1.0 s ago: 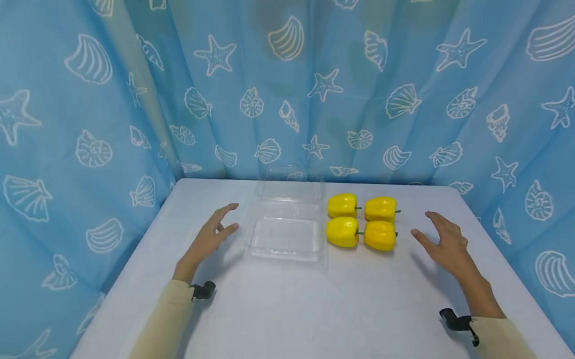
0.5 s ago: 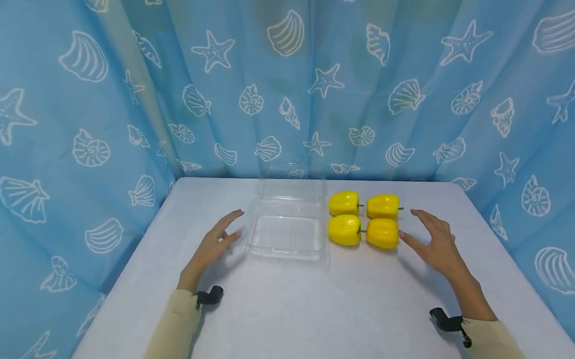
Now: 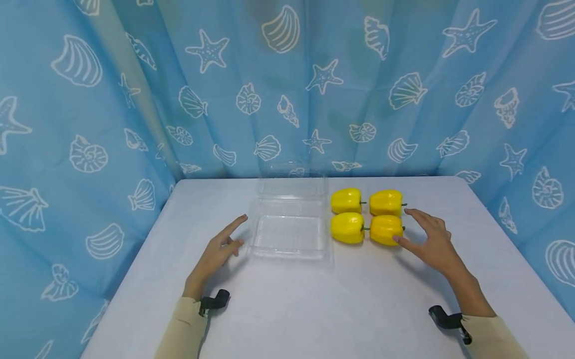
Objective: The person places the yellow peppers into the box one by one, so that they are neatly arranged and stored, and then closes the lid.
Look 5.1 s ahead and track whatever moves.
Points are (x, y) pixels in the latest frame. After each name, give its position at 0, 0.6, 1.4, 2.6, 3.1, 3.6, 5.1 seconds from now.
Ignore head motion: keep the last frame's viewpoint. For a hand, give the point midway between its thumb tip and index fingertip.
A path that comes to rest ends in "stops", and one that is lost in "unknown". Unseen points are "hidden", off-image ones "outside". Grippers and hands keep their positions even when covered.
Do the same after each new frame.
yellow bell pepper: (386, 230) (386, 230) (391, 228) (384, 221) (372, 214) (367, 212) (340, 210)
right hand: (399, 221) (391, 224) (395, 224) (388, 216) (377, 211) (371, 209) (343, 207)

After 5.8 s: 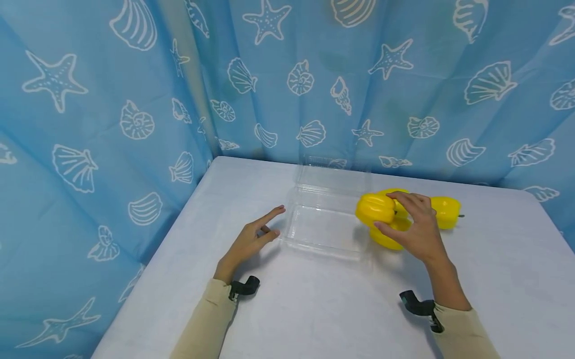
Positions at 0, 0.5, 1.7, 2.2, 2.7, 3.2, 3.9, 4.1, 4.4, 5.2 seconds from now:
yellow bell pepper: (376, 209) (363, 209) (339, 205) (329, 205) (318, 204) (312, 204) (310, 207) stops
right hand: (380, 209) (370, 207) (345, 204) (335, 203) (323, 202) (318, 201) (315, 204) (315, 204) (314, 204) (333, 200)

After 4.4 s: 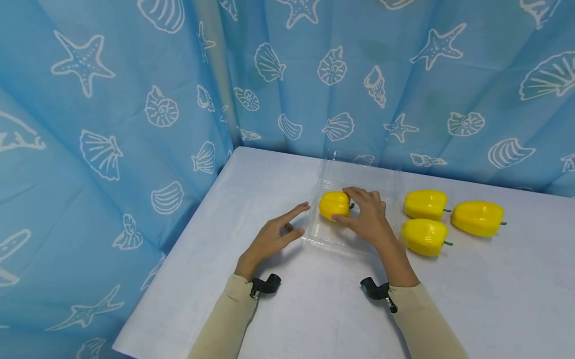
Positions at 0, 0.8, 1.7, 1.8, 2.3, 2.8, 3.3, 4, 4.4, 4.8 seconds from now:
yellow bell pepper: (424, 236) (424, 236) (424, 236) (424, 236) (424, 236) (424, 236) (443, 238) (446, 236) (454, 231) (452, 227)
right hand: (340, 202) (363, 200) (393, 206) (397, 207) (414, 215) (427, 222) (432, 229) (436, 230) (444, 226) (443, 221)

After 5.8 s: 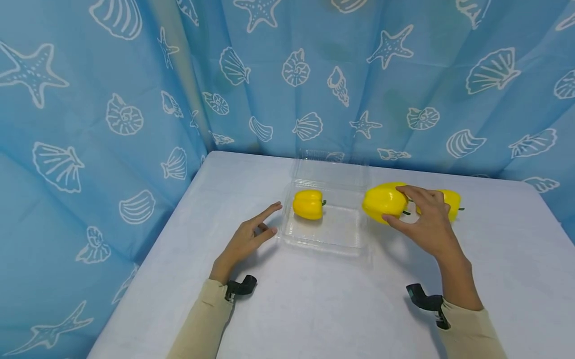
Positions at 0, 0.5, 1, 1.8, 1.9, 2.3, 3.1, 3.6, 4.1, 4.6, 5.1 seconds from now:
yellow bell pepper: (385, 204) (378, 203) (367, 200) (351, 200) (349, 200) (344, 200) (343, 203) (343, 205) (343, 207) stops
right hand: (390, 202) (384, 201) (373, 198) (356, 197) (355, 197) (350, 198) (349, 200) (348, 202) stops

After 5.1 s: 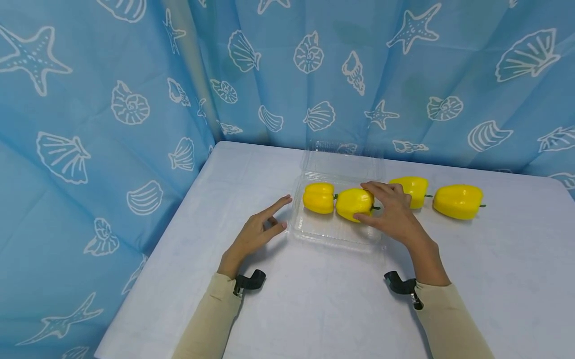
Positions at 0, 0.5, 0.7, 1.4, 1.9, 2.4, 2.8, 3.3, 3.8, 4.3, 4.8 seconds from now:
right hand: (359, 200) (370, 196) (380, 195) (400, 192) (421, 191) (439, 193) (452, 193) (460, 192) (462, 193) (465, 195) (467, 195)

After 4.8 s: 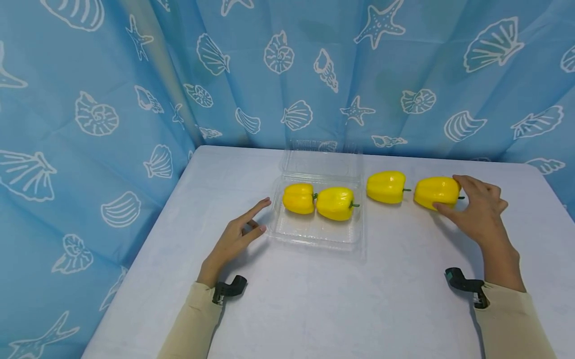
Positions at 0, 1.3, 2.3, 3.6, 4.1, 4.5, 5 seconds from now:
yellow bell pepper: (438, 193) (441, 189) (434, 188) (421, 189) (416, 189) (411, 189) (407, 189)
right hand: (443, 187) (447, 184) (441, 184) (428, 186) (423, 186) (419, 186) (414, 186)

